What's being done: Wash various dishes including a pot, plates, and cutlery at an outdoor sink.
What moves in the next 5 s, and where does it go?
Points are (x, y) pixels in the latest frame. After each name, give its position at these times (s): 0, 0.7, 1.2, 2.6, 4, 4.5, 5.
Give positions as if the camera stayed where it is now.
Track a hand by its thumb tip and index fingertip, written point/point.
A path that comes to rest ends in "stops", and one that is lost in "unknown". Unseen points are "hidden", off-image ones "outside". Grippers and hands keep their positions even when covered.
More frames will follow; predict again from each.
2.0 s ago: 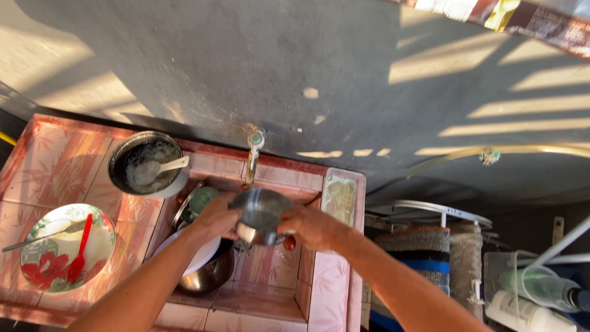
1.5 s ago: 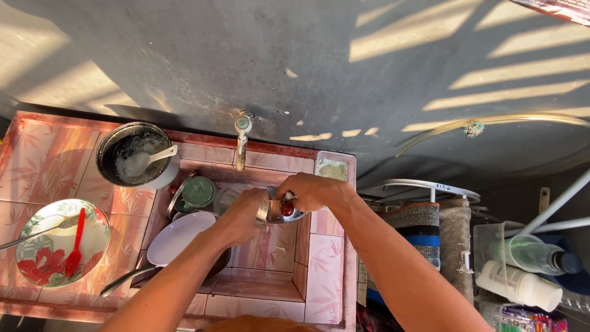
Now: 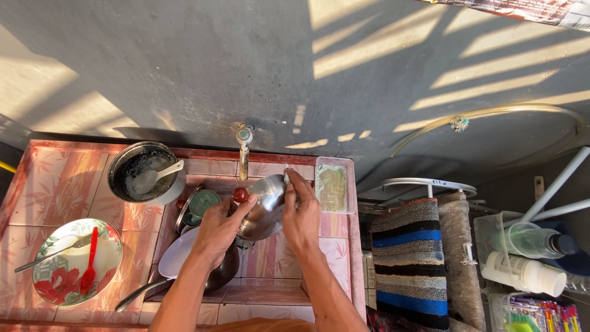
steel pot with red knob handles: (262, 208) (253, 207) (254, 192) (254, 211) (249, 201) (257, 198) (268, 216)
soapy white-green sponge: (287, 177) (261, 173) (279, 157) (278, 179) (271, 181) (301, 175) (298, 184)
left hand: (254, 202)/(255, 205) (246, 182)/(249, 200) (230, 176)/(247, 189) (227, 191)/(254, 199) (219, 206)/(233, 197) (217, 208)/(231, 193) (198, 189)/(222, 185)
right hand: (292, 187)/(289, 171) (263, 193)/(256, 169) (270, 179)/(277, 154) (272, 182)/(278, 163) (261, 202)/(268, 171) (302, 169)/(289, 186) (284, 175)/(287, 197)

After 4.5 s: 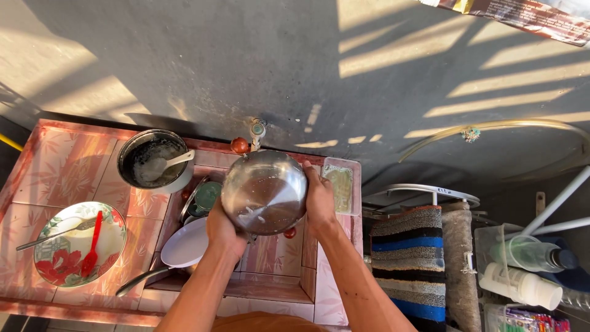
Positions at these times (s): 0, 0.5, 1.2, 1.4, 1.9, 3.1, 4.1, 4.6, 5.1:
steel pot with red knob handles: (264, 193) (274, 211) (271, 213) (269, 214) (274, 209) (191, 197) (44, 176) (57, 179) (44, 175)
soapy white-green sponge: (309, 172) (307, 181) (265, 199) (286, 199) (303, 187) (242, 187) (71, 151) (91, 157) (79, 140)
left hand: (223, 200)/(237, 186) (207, 178)/(230, 177) (254, 186)/(266, 210) (246, 187)/(254, 215) (240, 178)/(249, 210) (147, 192)/(119, 168) (27, 198)/(20, 183) (31, 200)/(21, 185) (79, 225)/(79, 219)
right hand: (310, 167)/(295, 183) (293, 171)/(294, 193) (271, 203)/(271, 192) (286, 210)/(284, 183) (310, 190)/(300, 176) (233, 197)/(236, 190) (65, 154)/(72, 146) (85, 161)/(94, 156) (73, 144)/(82, 134)

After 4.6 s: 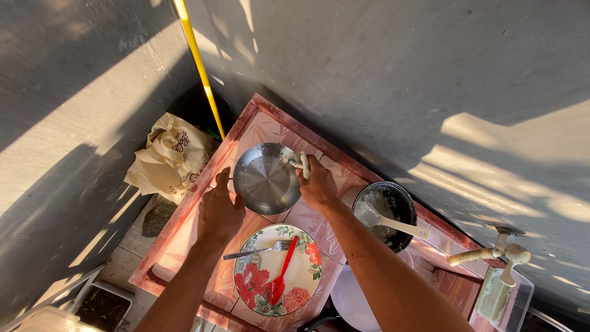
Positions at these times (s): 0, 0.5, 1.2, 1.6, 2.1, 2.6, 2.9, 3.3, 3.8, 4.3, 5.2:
soapy white-green sponge: (301, 163) (336, 170) (491, 260) (533, 300) (499, 295) (502, 292) (487, 283) (478, 285) (490, 301) (515, 305) outside
pale lavender plate: (353, 299) (353, 299) (353, 299) (353, 299) (406, 290) (445, 296) (458, 291) (470, 297) (483, 315) outside (502, 298)
left hand: (241, 195)/(231, 170) (283, 246)/(285, 239) (372, 272)/(373, 267) (407, 317)/(400, 300) (405, 312)/(409, 281) (443, 313)/(445, 299) (451, 310)/(455, 300) (464, 322)/(465, 310) (472, 331)/outside outside/(506, 278) (511, 270)/(497, 258)
right hand: (297, 168)/(301, 162) (331, 174)/(339, 163) (486, 259)/(491, 251) (530, 300)/(530, 290) (497, 305)/(506, 296) (496, 303)/(502, 297) (474, 300)/(483, 291) (475, 287)/(476, 284) (492, 300)/(487, 294) (521, 323)/(518, 309) outside/(499, 331)

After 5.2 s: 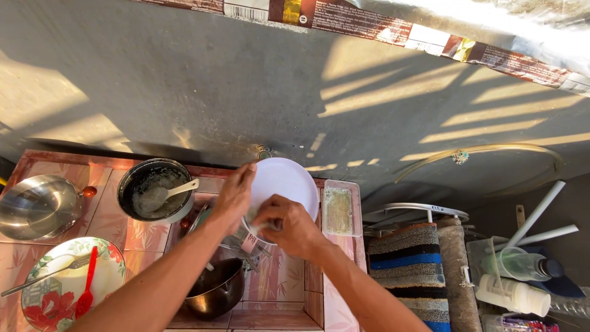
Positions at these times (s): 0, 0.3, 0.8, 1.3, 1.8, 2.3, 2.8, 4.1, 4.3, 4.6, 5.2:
soapy white-green sponge: (263, 221) (289, 194) (267, 212) (279, 215) (258, 240) (262, 216) (277, 229) (269, 214) (272, 201) (299, 190) (312, 186)
pale lavender plate: (280, 197) (272, 218) (274, 218) (275, 216) (270, 213) (276, 241) (252, 225) (275, 231) (286, 232) (286, 232) (289, 226)
left hand: (253, 168)/(261, 168) (257, 180)/(262, 176) (248, 186)/(258, 185) (248, 188)/(254, 182) (239, 184)/(249, 180) (257, 195)/(267, 198) (229, 216)/(239, 201) (263, 226)/(266, 219) (272, 226)/(276, 216) (273, 233)/(277, 215) (279, 234)/(281, 212)
right hand: (264, 228)/(258, 220) (290, 205)/(283, 203) (269, 225)/(262, 217) (284, 228)/(276, 221) (265, 248)/(259, 243) (266, 217)/(257, 211) (271, 236)/(271, 226) (267, 220)/(258, 200) (272, 202)/(271, 182) (305, 191)/(295, 190) (308, 177)/(306, 192)

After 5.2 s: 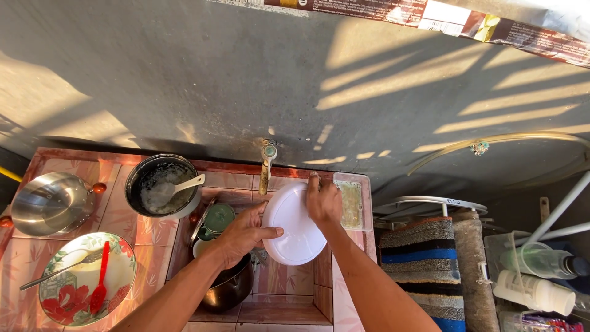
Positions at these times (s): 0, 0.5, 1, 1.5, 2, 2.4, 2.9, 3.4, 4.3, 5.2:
soapy white-green sponge: (319, 182) (277, 180) (311, 176) (276, 187) (317, 181) (302, 178) (279, 174) (298, 183) (94, 204) hidden
pale lavender plate: (294, 224) (283, 219) (277, 204) (281, 226) (279, 205) (290, 209) (286, 226) (261, 209) (54, 177) (9, 209)
left hand: (284, 233)/(286, 209) (275, 218)/(279, 204) (265, 207)/(264, 195) (278, 228)/(279, 216) (269, 220)/(273, 206) (258, 214)/(271, 208) (267, 238)/(278, 225) (241, 224)/(251, 208) (23, 189)/(43, 184) (19, 221)/outside
right hand: (314, 173)/(312, 188) (279, 175)/(278, 175) (317, 167)/(309, 185) (275, 186)/(277, 184) (321, 174)/(316, 179) (259, 203)/(253, 167) (279, 168)/(287, 192) (284, 180)/(299, 172) (104, 211)/(88, 204) (88, 199)/(73, 185)

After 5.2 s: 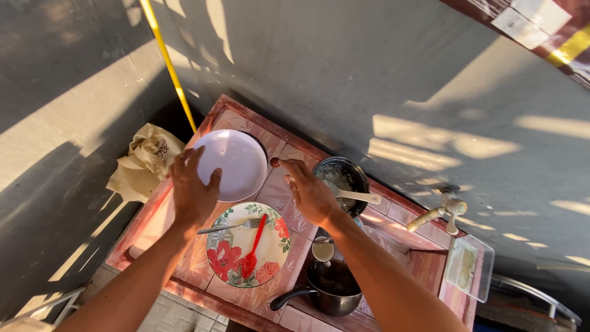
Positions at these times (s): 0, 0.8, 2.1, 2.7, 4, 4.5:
soapy white-green sponge: hidden (419, 269) (465, 259) (463, 256) (462, 260) (455, 259)
pale lavender plate: (229, 165) (213, 164) stops
clear jar with pink label: hidden (380, 255) (360, 252) (363, 253) (363, 289) (392, 267)
left hand: (216, 172)/(200, 148) (340, 209)/(344, 188) (359, 261)/(378, 255) (367, 262)/(378, 249) (393, 273)/(377, 283) (417, 254)/(399, 267)
right hand: (290, 181)/(282, 163) (412, 261)/(419, 258) (467, 278)/(458, 260) (456, 279)/(454, 258) (461, 278)/(457, 255) (452, 280)/(447, 257)

